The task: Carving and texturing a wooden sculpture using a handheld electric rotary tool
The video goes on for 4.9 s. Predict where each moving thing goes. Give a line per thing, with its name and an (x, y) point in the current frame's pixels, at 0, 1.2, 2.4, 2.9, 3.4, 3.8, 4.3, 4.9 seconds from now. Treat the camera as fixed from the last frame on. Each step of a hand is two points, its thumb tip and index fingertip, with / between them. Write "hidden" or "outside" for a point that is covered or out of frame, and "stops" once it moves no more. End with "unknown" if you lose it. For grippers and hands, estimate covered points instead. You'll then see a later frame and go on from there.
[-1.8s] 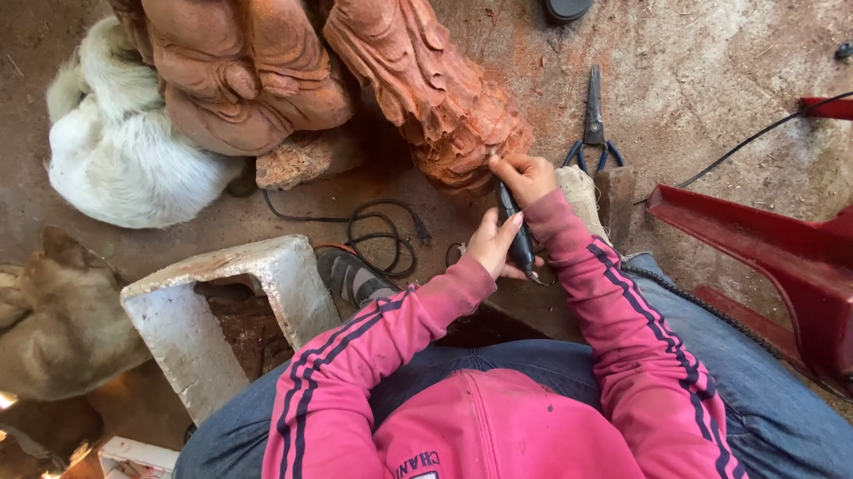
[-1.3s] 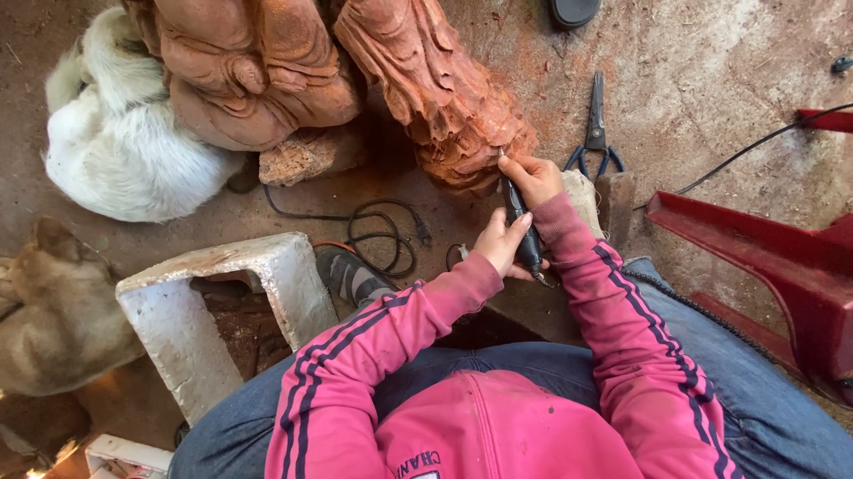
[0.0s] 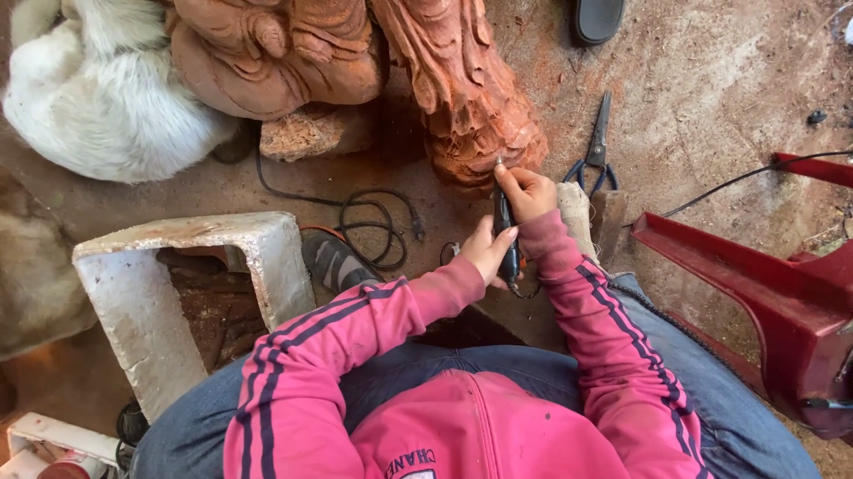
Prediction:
black handheld rotary tool: (507, 229) (498, 229) (426, 259) (437, 222) (604, 209) (612, 187) (584, 180) (595, 176)
left hand: (511, 230)/(507, 228) (502, 233)/(501, 227) (436, 275)/(428, 265) (437, 247)/(427, 241) (645, 218)/(641, 196) (645, 165)/(657, 164) (606, 158)/(622, 149) (598, 168)/(612, 163)
right hand: (498, 171)/(499, 192) (497, 174)/(500, 196) (429, 226)/(435, 245) (456, 193)/(452, 212) (562, 188)/(578, 207) (562, 176)/(585, 183) (534, 155)/(557, 162) (544, 143)/(559, 146)

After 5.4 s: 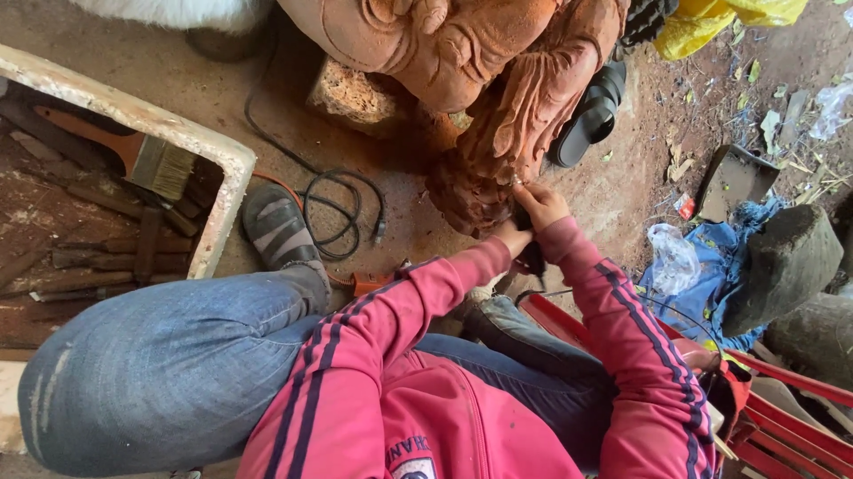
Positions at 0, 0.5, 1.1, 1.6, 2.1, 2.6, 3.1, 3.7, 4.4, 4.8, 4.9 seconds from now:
black handheld rotary tool: (525, 229) (512, 234) (508, 233) (511, 234) (510, 232) (463, 208) (440, 187) (440, 178) stops
left hand: (548, 235)/(537, 237) (527, 238)/(516, 237) (526, 238)/(511, 237) (531, 241)/(520, 241) (529, 239)/(512, 241) (464, 226)/(453, 208) (458, 207)/(463, 174) stops
right hand: (510, 190)/(506, 202) (513, 187)/(513, 199) (512, 188)/(510, 198) (511, 190)/(508, 204) (502, 191)/(501, 201) (489, 186)/(478, 197) (458, 170)/(447, 175) (452, 156)/(439, 167) (445, 156)/(433, 168) (440, 155)/(426, 162) (445, 156)/(431, 161)

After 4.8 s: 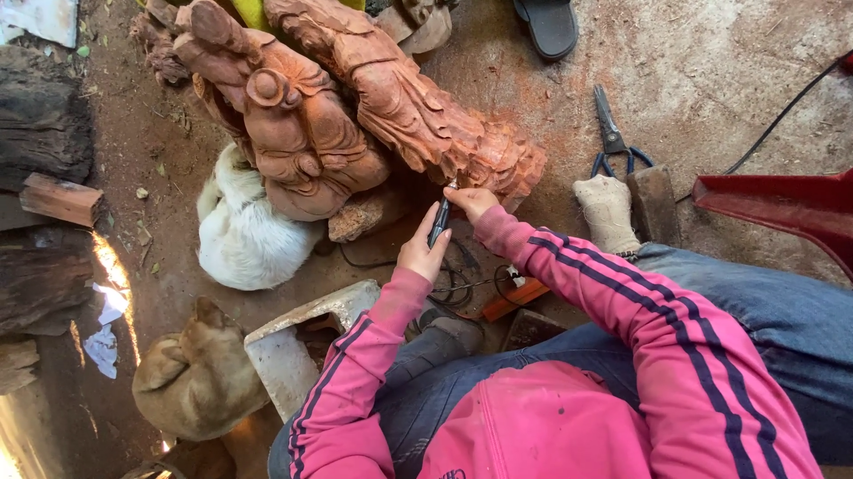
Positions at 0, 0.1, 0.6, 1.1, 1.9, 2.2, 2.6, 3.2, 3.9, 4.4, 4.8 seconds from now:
black handheld rotary tool: (439, 221) (438, 219) (434, 224) (431, 222) (435, 223) (437, 218) (440, 228) (506, 224) (500, 223) (507, 216) (511, 213)
left hand: (449, 232)/(438, 205) (449, 232)/(439, 203) (441, 237)/(434, 207) (438, 235)/(433, 204) (440, 237)/(436, 208) (440, 233)/(437, 203) (445, 243)/(432, 214) (523, 218)/(516, 213) (519, 220)/(513, 213) (524, 216)/(517, 208) (526, 215)/(520, 208)
right hand: (446, 191)/(448, 201) (447, 188)/(448, 198) (441, 193)/(443, 203) (443, 189)/(443, 201) (446, 192)/(446, 201) (447, 186)/(446, 196) (430, 202)/(440, 218) (470, 194)/(491, 199) (470, 190)/(488, 198) (479, 185)/(494, 193) (485, 181)/(502, 187)

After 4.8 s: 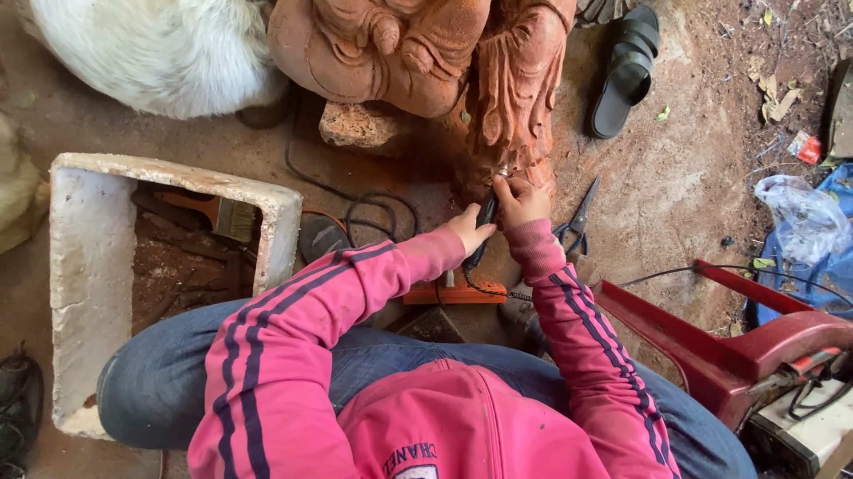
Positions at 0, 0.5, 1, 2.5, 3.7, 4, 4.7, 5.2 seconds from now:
black handheld rotary tool: (485, 220) (481, 218) (487, 221) (459, 221) (463, 197) stops
left hand: (498, 230)/(485, 218) (494, 228)/(480, 214) (507, 235)/(494, 222) (465, 233)/(456, 226) (468, 208)/(472, 188) (469, 206)/(475, 185) (470, 207)/(475, 181) (469, 204)/(478, 178)
right hand: (496, 180)/(498, 194) (492, 178)/(493, 193) (495, 179)/(496, 193) (478, 197)/(474, 210) (484, 184)/(475, 198) (481, 183)/(471, 194) (482, 180)/(471, 191) (480, 179)/(469, 184)

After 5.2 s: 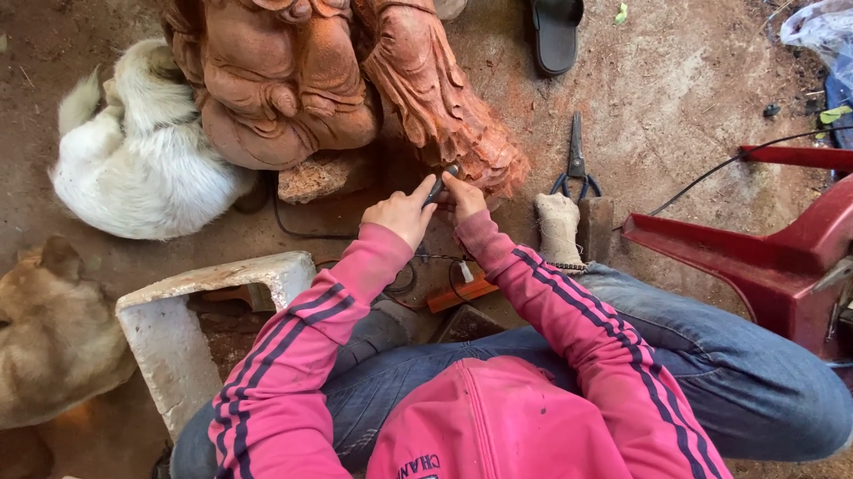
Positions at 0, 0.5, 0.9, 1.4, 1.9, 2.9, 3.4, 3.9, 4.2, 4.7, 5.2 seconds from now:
black handheld rotary tool: (432, 194) (453, 213) (498, 237) (511, 225) (495, 232) (443, 241) (466, 247) (455, 251) (441, 242) (419, 228) (409, 222)
left hand: (430, 207)/(431, 179) (455, 234)/(445, 211) (507, 241)/(500, 237) (519, 224)/(514, 226) (506, 239)/(501, 240) (444, 255)/(442, 259) (479, 260)/(470, 258) (466, 273)/(454, 262) (439, 263)/(430, 254) (420, 241)/(407, 235) (415, 233)/(399, 225)
right hand: (447, 173)/(441, 181) (456, 189)/(457, 204) (473, 205)/(487, 207) (483, 196)/(499, 198) (470, 202)/(484, 212) (440, 218)/(447, 225) (456, 215)/(469, 231) (452, 222)/(466, 236) (453, 219)/(452, 227) (436, 209)/(434, 220) (427, 205)/(421, 214)

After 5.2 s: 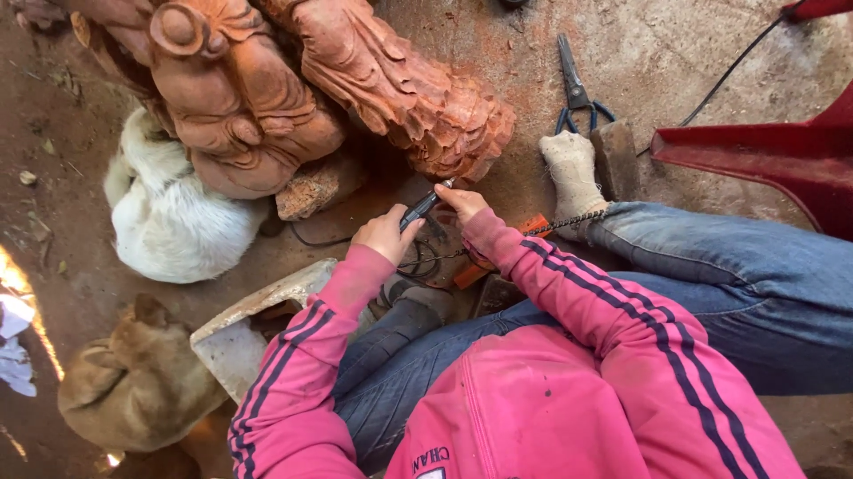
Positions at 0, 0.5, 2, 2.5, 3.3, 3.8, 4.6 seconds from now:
black handheld rotary tool: (418, 210) (420, 209) (434, 207) (438, 207) (434, 205) (417, 210) (415, 202)
left hand: (418, 223)/(406, 218) (421, 223)/(406, 218) (439, 220)/(419, 219) (440, 222)/(425, 217) (433, 223)/(421, 214) (412, 228)/(404, 214) (409, 220)/(400, 202)
right hand: (435, 187)/(436, 196) (433, 183)/(434, 193) (444, 175)/(441, 182) (450, 173)/(443, 181) (446, 173)/(445, 182) (434, 183)/(434, 193) (437, 177)/(436, 186)

